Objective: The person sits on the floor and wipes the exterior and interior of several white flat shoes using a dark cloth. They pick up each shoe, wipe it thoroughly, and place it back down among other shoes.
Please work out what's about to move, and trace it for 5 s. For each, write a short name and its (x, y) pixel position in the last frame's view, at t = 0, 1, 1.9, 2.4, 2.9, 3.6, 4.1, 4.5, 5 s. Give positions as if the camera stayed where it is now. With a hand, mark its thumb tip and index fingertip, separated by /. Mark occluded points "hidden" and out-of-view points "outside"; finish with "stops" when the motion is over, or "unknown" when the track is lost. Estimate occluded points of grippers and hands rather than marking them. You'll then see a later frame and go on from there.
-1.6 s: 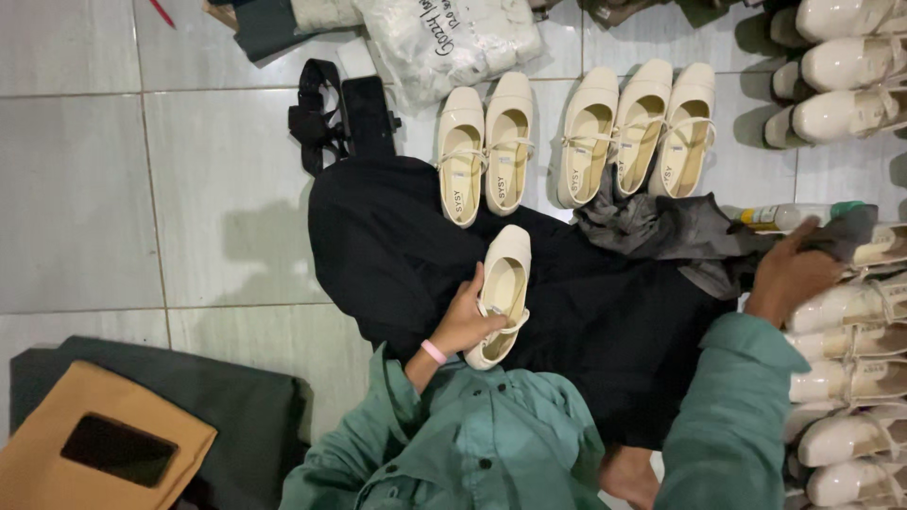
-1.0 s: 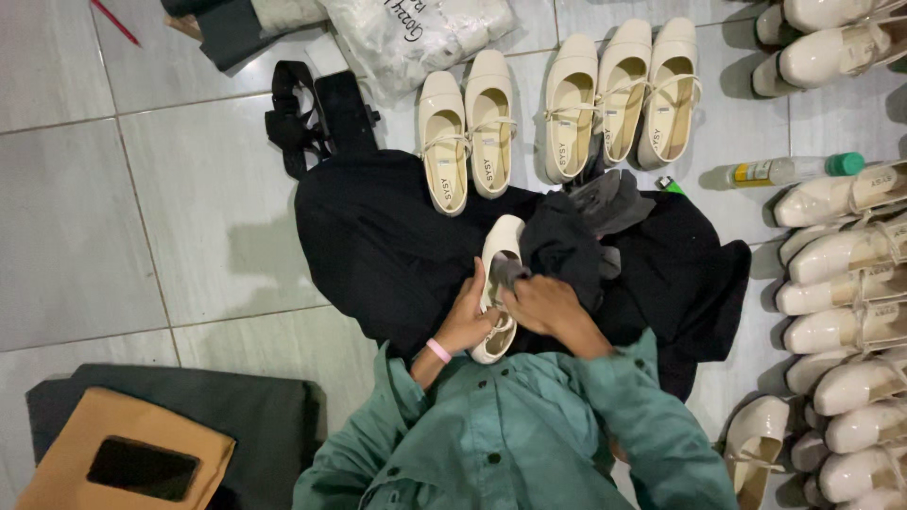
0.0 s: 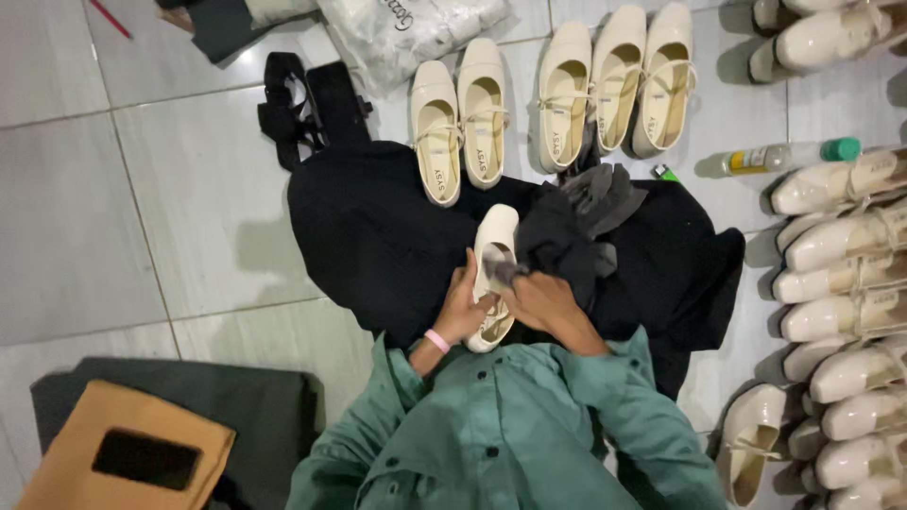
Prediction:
cream flat shoe with strap: (493, 278) (495, 280) (497, 283) (498, 284) (496, 288) (496, 278) (496, 282) (504, 290) (528, 310)
dark grey cloth: (578, 227) (574, 234) (578, 234) (580, 235) (577, 237) (578, 228) (581, 227) (680, 219) (680, 189)
left hand: (494, 304)/(468, 254) (494, 301)/(466, 253) (495, 304)/(468, 257) (494, 308)/(471, 258) (494, 308)/(469, 257) (493, 310)/(468, 258) (488, 304)/(467, 253) (501, 303)/(474, 252) (522, 321)/(502, 262)
right hand: (500, 292)/(518, 293) (511, 306)/(523, 302) (513, 304)/(532, 308) (513, 310)/(533, 312) (510, 303)/(531, 306) (507, 296)/(526, 298) (541, 295)/(547, 301) (859, 212)/(873, 212) (819, 165)/(840, 166)

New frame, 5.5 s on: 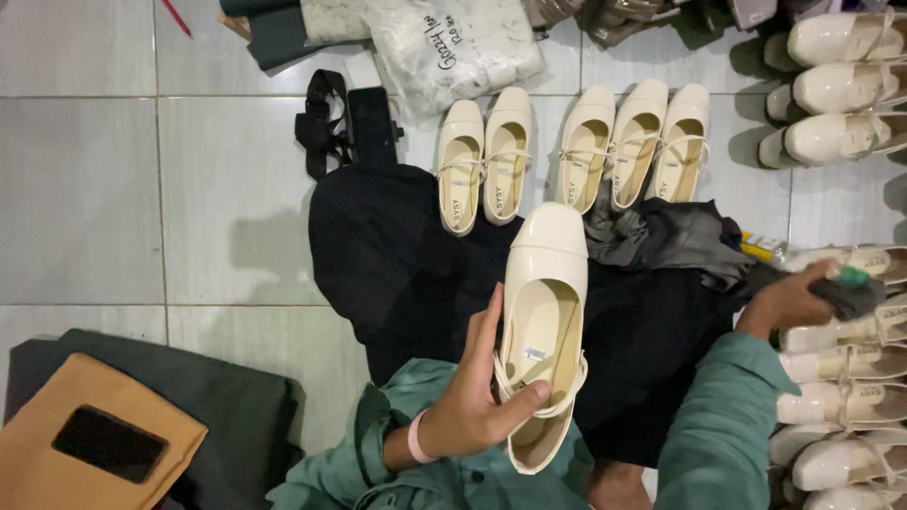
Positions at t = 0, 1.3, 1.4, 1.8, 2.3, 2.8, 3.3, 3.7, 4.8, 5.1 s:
cream flat shoe with strap: (541, 337) (508, 330) (511, 323) (506, 318) (504, 324) (505, 326) (500, 326) (507, 331) (509, 327) (510, 320)
dark grey cloth: (687, 244) (698, 250) (696, 251) (684, 247) (583, 260) (584, 261) (581, 257) (584, 261) (584, 257) (586, 253)
small clear bottle with green cap and yellow label: (796, 259) (835, 271) (821, 261) (801, 234) stops
left hand: (540, 387)/(498, 289) (513, 351)/(469, 288) (520, 343)/(465, 284) (531, 338)/(472, 285) (531, 362)/(480, 287) (516, 364)/(477, 295) stops
right hand: (839, 258)/(815, 270) (868, 289)/(886, 310) (901, 279)/(879, 295) (777, 272)/(780, 274) (518, 321)/(527, 323) (510, 329)/(519, 327) (516, 319)/(522, 314) (517, 324)/(524, 320) (518, 323)/(530, 324) (516, 332)/(524, 327)

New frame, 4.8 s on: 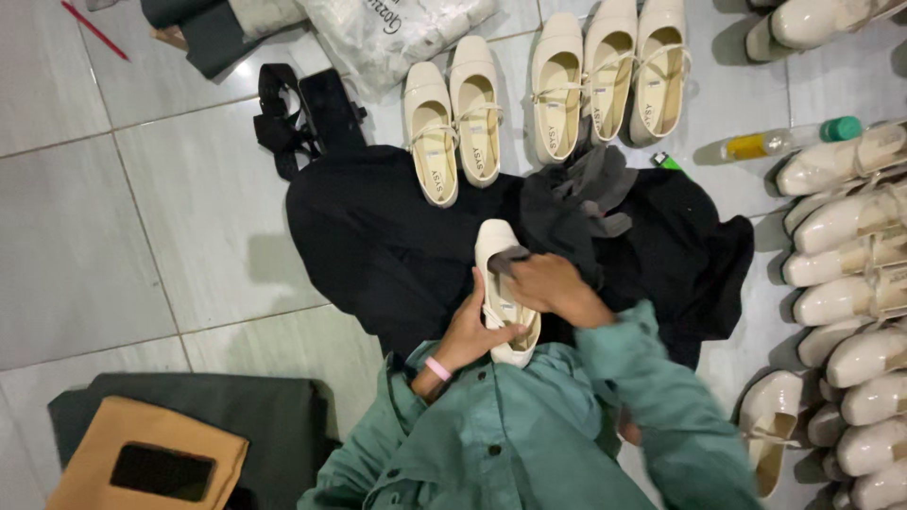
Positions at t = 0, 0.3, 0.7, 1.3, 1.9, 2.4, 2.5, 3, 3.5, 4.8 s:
cream flat shoe with strap: (505, 292) (505, 284) (504, 292) (507, 293) (504, 270) (517, 286) (518, 288) (515, 281) (480, 250) (480, 250)
dark grey cloth: (572, 208) (574, 204) (572, 210) (577, 213) (614, 232) (614, 231) (614, 230) (623, 232) (643, 259) (626, 249)
left hand: (520, 330)/(474, 265) (519, 329)/(472, 265) (518, 331)/(473, 267) (522, 332)/(475, 262) (515, 312)/(463, 241) (524, 344)/(465, 243) (524, 348)/(463, 244) (507, 334)/(459, 241) (597, 286)/(605, 231) (550, 156)/(541, 153)
right hand: (515, 287)/(528, 286) (514, 296)/(523, 289) (518, 287)/(531, 282) (521, 299)/(535, 295) (683, 259)/(668, 262) (672, 243)/(656, 238) (670, 243)/(655, 238) (693, 240)/(653, 223) (744, 281)/(678, 219) (673, 348)/(697, 296)

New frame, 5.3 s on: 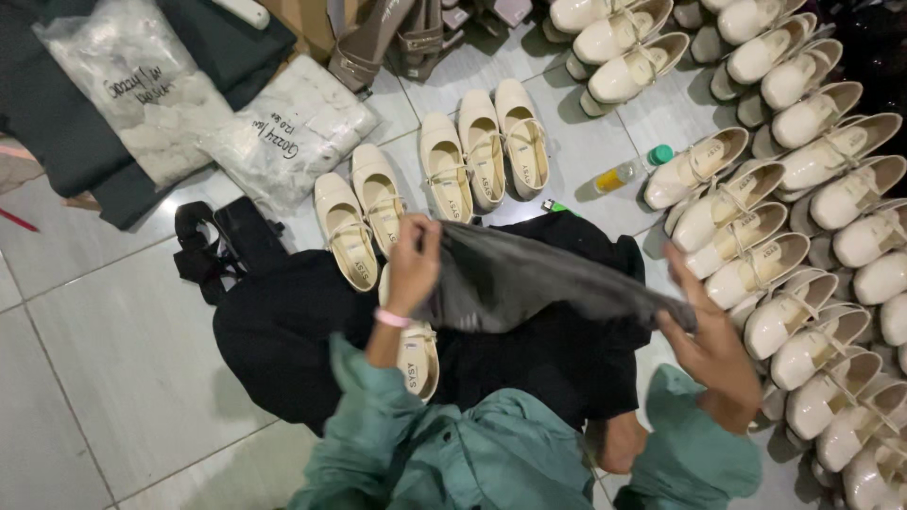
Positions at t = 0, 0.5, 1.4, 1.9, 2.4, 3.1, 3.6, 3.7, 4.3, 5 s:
dark grey cloth: (531, 280) (518, 293) (524, 292) (504, 302) (485, 290) (510, 283) (496, 286) (505, 281) (565, 278) (553, 258)
left hand: (437, 223)/(430, 226) (552, 296)/(557, 286) (552, 241)/(545, 263) (463, 181)/(464, 204) (411, 142)/(416, 168) (463, 188)/(460, 207) (515, 236)/(502, 213) (514, 239)/(503, 217) (559, 295)/(551, 289) (449, 322)/(432, 297)
right hand: (664, 314)/(656, 285) (585, 287)/(563, 285) (552, 342)/(588, 293) (562, 364)/(541, 333) (565, 373)/(531, 323) (571, 326)/(584, 262) (543, 324)/(505, 283) (534, 289)/(522, 263) (627, 261)/(636, 258) (652, 196)/(664, 191)

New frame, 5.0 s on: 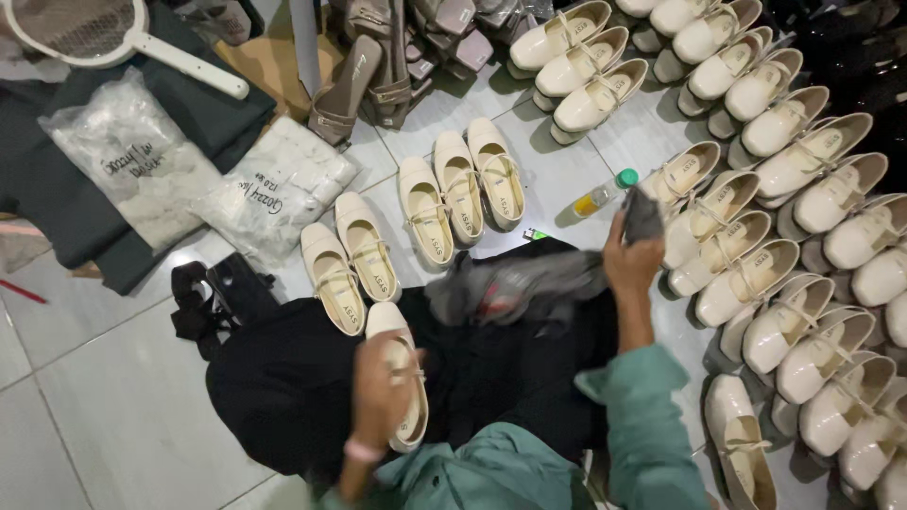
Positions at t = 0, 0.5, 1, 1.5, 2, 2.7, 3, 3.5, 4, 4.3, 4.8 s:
cream flat shoe with strap: (398, 375) (369, 375) (356, 392) (344, 403) (353, 392) (361, 393) (363, 390) (365, 387) (367, 386) (369, 383) (378, 388)
dark grey cloth: (527, 283) (532, 247) (524, 255) (528, 255) (493, 281) (471, 291) (473, 288) (476, 299) stops
small clear bottle with green cap and yellow label: (601, 195) (584, 196) (589, 218) (554, 211) (386, 250) stops
left hand: (420, 358)/(401, 335) (403, 403)/(397, 403) (392, 411)/(390, 401) (394, 412)/(391, 403) (407, 413)/(396, 406) (403, 416)/(388, 412) (406, 417)/(390, 410) (418, 419)/(397, 406) (418, 414)/(395, 401) stops
right hand: (615, 216)/(627, 210) (585, 192)/(616, 189) (655, 203)/(633, 179) (643, 176)/(632, 202) (483, 344)/(497, 336) (424, 381)/(441, 372) (431, 386)/(450, 377) (438, 400)/(459, 400) (435, 405)/(454, 408) (427, 391)/(443, 391) (421, 398)/(426, 390)

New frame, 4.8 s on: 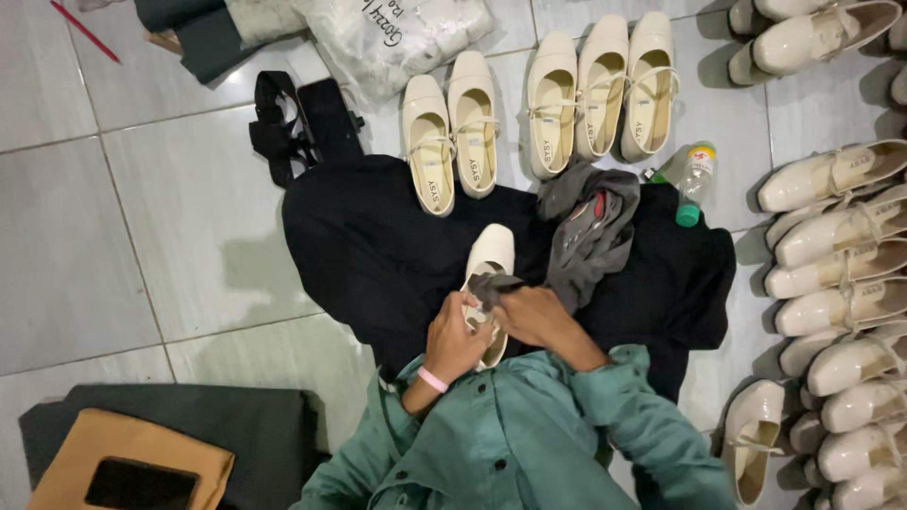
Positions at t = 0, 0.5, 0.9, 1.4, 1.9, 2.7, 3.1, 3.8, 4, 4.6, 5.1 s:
cream flat shoe with strap: (488, 295) (481, 287) (476, 290) (453, 269) (479, 278) (529, 260) (501, 273) (509, 270) (497, 276) (473, 269) (500, 273)
dark grey cloth: (585, 231) (581, 220) (586, 224) (703, 179) (767, 133) (790, 122) (785, 118) (753, 135) (747, 138) (757, 145) (751, 184)
small clear bottle with green cap and yellow label: (694, 184) (694, 184) (694, 184) (694, 184) (694, 184) (823, 132) (780, 126) (819, 153) (800, 154) (713, 138) (713, 130)
left hand: (486, 316)/(470, 298) (483, 317)/(468, 297) (466, 313)/(454, 297) (445, 312)/(440, 289) (470, 306)/(463, 289) (515, 288)/(514, 263) (491, 296)/(490, 275) (509, 326)/(471, 259) (470, 307)/(463, 250) (422, 288)/(468, 249) (463, 322)/(460, 257)
right hand: (492, 304)/(496, 296) (498, 292)/(516, 292) (504, 314)/(510, 306) (745, 172)/(764, 174) (727, 189)/(722, 178) (770, 139)/(799, 132) (752, 134)/(773, 136) (826, 168)/(789, 127) (825, 172)/(799, 140) (729, 126)/(748, 124) (762, 230)/(763, 238)

